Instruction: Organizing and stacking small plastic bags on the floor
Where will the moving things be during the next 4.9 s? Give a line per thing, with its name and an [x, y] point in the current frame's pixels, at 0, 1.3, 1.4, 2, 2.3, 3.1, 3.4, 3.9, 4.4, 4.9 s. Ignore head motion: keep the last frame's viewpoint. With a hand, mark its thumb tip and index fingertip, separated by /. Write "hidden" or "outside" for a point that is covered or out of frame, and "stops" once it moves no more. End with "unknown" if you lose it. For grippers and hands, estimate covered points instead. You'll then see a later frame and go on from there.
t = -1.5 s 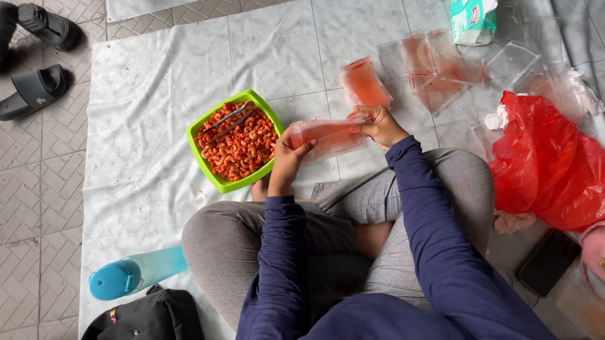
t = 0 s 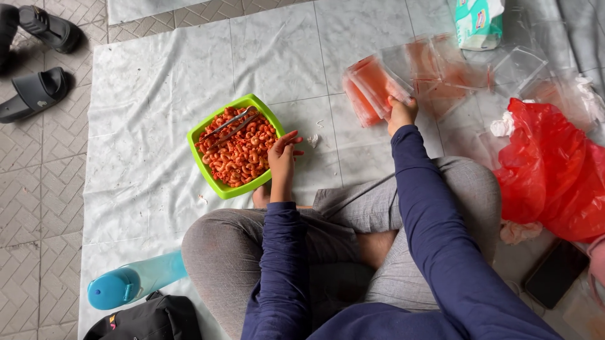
stack of orange-tinted zip bags: [380, 83] [373, 95] [358, 100] [328, 136] [334, 141] [332, 144] [334, 143] [328, 147] [336, 115] [368, 81]
left hand: [291, 146]/[296, 130] [340, 139]/[333, 129] [337, 136]/[314, 120] [323, 154]/[290, 118] [319, 153]/[302, 120] [323, 151]/[318, 131] [325, 153]/[323, 138] [325, 157]/[321, 144] [321, 140]/[309, 127] [324, 151]/[325, 142]
right hand: [390, 95]/[407, 93] [387, 106]/[394, 108] [377, 111]/[388, 108] [351, 131]/[352, 126] [355, 141]/[357, 132] [349, 143]/[342, 128] [349, 148]/[342, 125] [349, 150]/[340, 139] [358, 124]/[354, 110] [378, 88]/[385, 71]

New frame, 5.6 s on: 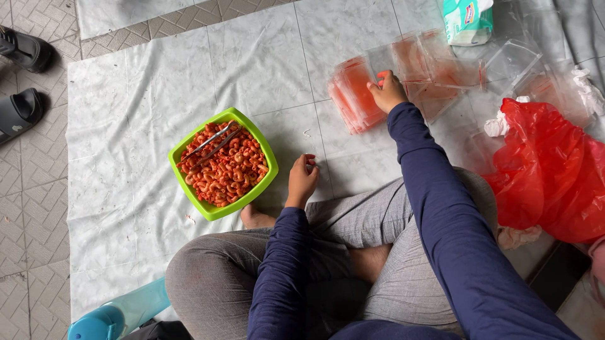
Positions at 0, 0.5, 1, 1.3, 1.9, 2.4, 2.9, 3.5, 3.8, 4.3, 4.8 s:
stack of orange-tinted zip bags: [363, 92] [388, 101] [392, 102] [386, 103] [382, 110] [379, 114] [380, 109] [365, 88] [353, 101] [363, 109] [363, 109]
left hand: [315, 169]/[314, 160] [312, 169]/[313, 161] [314, 169]/[314, 162] [316, 171]/[316, 163] [317, 172]/[316, 163] [340, 135]/[322, 119] [353, 129]/[341, 110] [346, 123]/[331, 110] [347, 121]/[332, 107] [336, 122]/[321, 113] [352, 154]/[346, 145]
right hand: [371, 84]/[379, 77] [410, 85]/[412, 85] [404, 98]/[418, 92] [382, 102]/[405, 98] [375, 103]/[401, 94] [376, 103]/[395, 105] [374, 99]/[390, 93] [369, 77]/[375, 65] [360, 90]/[368, 72] [385, 75]/[386, 71] [416, 136]/[427, 118]

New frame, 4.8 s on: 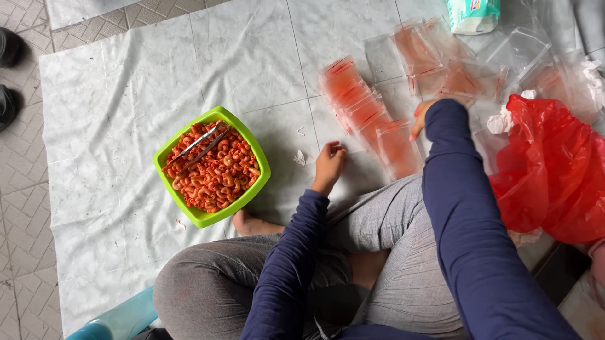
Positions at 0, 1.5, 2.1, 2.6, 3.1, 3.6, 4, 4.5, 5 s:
stack of orange-tinted zip bags: [383, 135] [373, 120] [350, 87] [343, 96] stops
left hand: [343, 150]/[338, 141] [365, 140]/[360, 133] [340, 92]/[339, 100] [330, 98]/[323, 109] [328, 115]/[319, 119] [319, 167]/[318, 157] [321, 169]/[323, 161] [327, 170]/[329, 165] [332, 181]/[335, 176]
right hand: [410, 131]/[421, 111] [384, 118]/[388, 110] [357, 73]/[367, 65] [356, 83]/[368, 77] [378, 89]/[389, 86] [397, 128]/[398, 122] [393, 143]/[403, 131] [435, 115]/[449, 111] [412, 140]/[416, 141]

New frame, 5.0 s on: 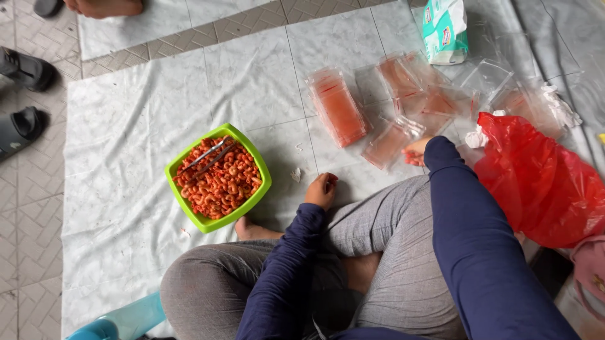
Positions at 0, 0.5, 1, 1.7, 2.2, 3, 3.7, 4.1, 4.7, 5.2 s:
few loose orange-tinted zip bags: [389, 144] [390, 145] [417, 91] [340, 79] hidden hidden hidden hidden hidden hidden
small clear zip bag: hidden hidden hidden hidden [420, 77] [400, 77] [343, 194] [329, 188] [334, 170] [348, 183]
small clear zip bag: hidden hidden hidden hidden hidden hidden hidden [420, 102] [381, 148] [348, 178]
left hand: [333, 184]/[336, 180] [338, 189]/[341, 183] [339, 186]/[340, 182] [339, 184]/[338, 181] [336, 183]/[337, 178] [340, 176]/[344, 167] [349, 193]/[357, 174] [331, 190]/[341, 174] [335, 162]/[342, 149] [354, 182]/[357, 156]
right hand: [404, 149]/[409, 151] [386, 142]/[410, 144] [425, 96]/[439, 90] [351, 84]/[361, 74] [414, 91]/[422, 78] [430, 75]/[431, 72] [398, 110]/[399, 106] [396, 121]/[406, 98] [389, 120]/[388, 118] [352, 129]/[352, 124]

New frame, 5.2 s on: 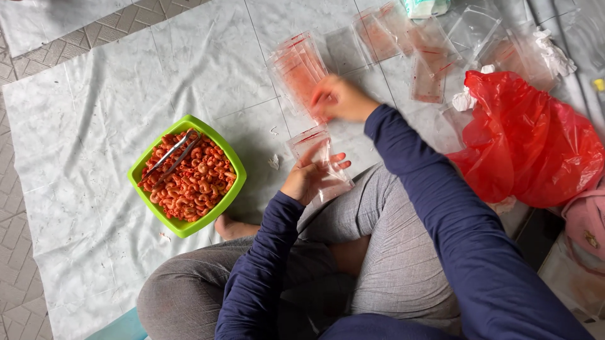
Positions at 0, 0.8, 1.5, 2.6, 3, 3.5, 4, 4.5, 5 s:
small clear zip bag: [320, 170] [305, 166] [318, 170] [301, 163] [302, 169] [298, 162] [287, 156] [291, 158] [291, 160]
few orange-tinted zip bags: [430, 72] [420, 59] [357, 107] [319, 116] [301, 168] [295, 163] hidden hidden hidden
small bunch of orange-tinted zip bags: [383, 34] [383, 34] [383, 34] [383, 34] [383, 34] [383, 34] [383, 34] [380, 33] [370, 34]
left hand: [325, 168]/[326, 139] [315, 162]/[308, 138] [309, 149]/[330, 142] [306, 161]/[313, 137] [283, 159]/[296, 149] [294, 170]/[318, 143] [280, 166]/[285, 161] [286, 169]/[281, 171] [286, 170]/[282, 171]
right hand: [319, 109]/[319, 103] [402, 86]/[433, 53] [365, 108]/[365, 105] [316, 127]/[318, 129] [309, 152]/[292, 164] [340, 121]/[316, 117] [387, 59]/[399, 39] [397, 50]/[398, 49] [379, 35]/[383, 40]

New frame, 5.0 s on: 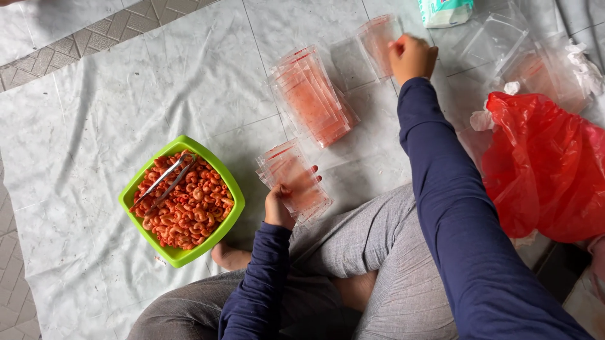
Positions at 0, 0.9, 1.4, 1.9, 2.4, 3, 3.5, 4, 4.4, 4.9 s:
small clear zip bag: [294, 182] [296, 180] [292, 185] [302, 191] [290, 190] [286, 190] [300, 210] [298, 203] [286, 206] [279, 192]
small bunch of orange-tinted zip bags: [382, 45] [405, 39] [297, 184] [298, 207] hidden hidden hidden hidden hidden hidden
transparent empty zip bag: [349, 64] [349, 64] [349, 64] [349, 64] [349, 64] outside [293, 219] hidden hidden hidden
red plastic carrier bag: [546, 167] [546, 167] [546, 167] [546, 167] [546, 167] [546, 167] [546, 167] [546, 167] [559, 180] [567, 167]
left hand: [288, 193]/[284, 195] [289, 190]/[285, 194] [291, 190]/[295, 187] [299, 181]/[300, 181] [300, 188]/[300, 182] [292, 184]/[301, 178] [281, 183]/[304, 178] [298, 204]/[321, 190] [293, 193]/[300, 195] [283, 183]/[297, 179]
right hand: [392, 45]/[396, 51] [403, 50]/[417, 39] [324, 170]/[325, 161] [312, 196]/[331, 192] [356, 68]/[379, 59] [399, 3]/outside [289, 186]/[284, 177] [366, 88]/[368, 67] [538, 98]/[543, 99] [518, 102]/[541, 86]

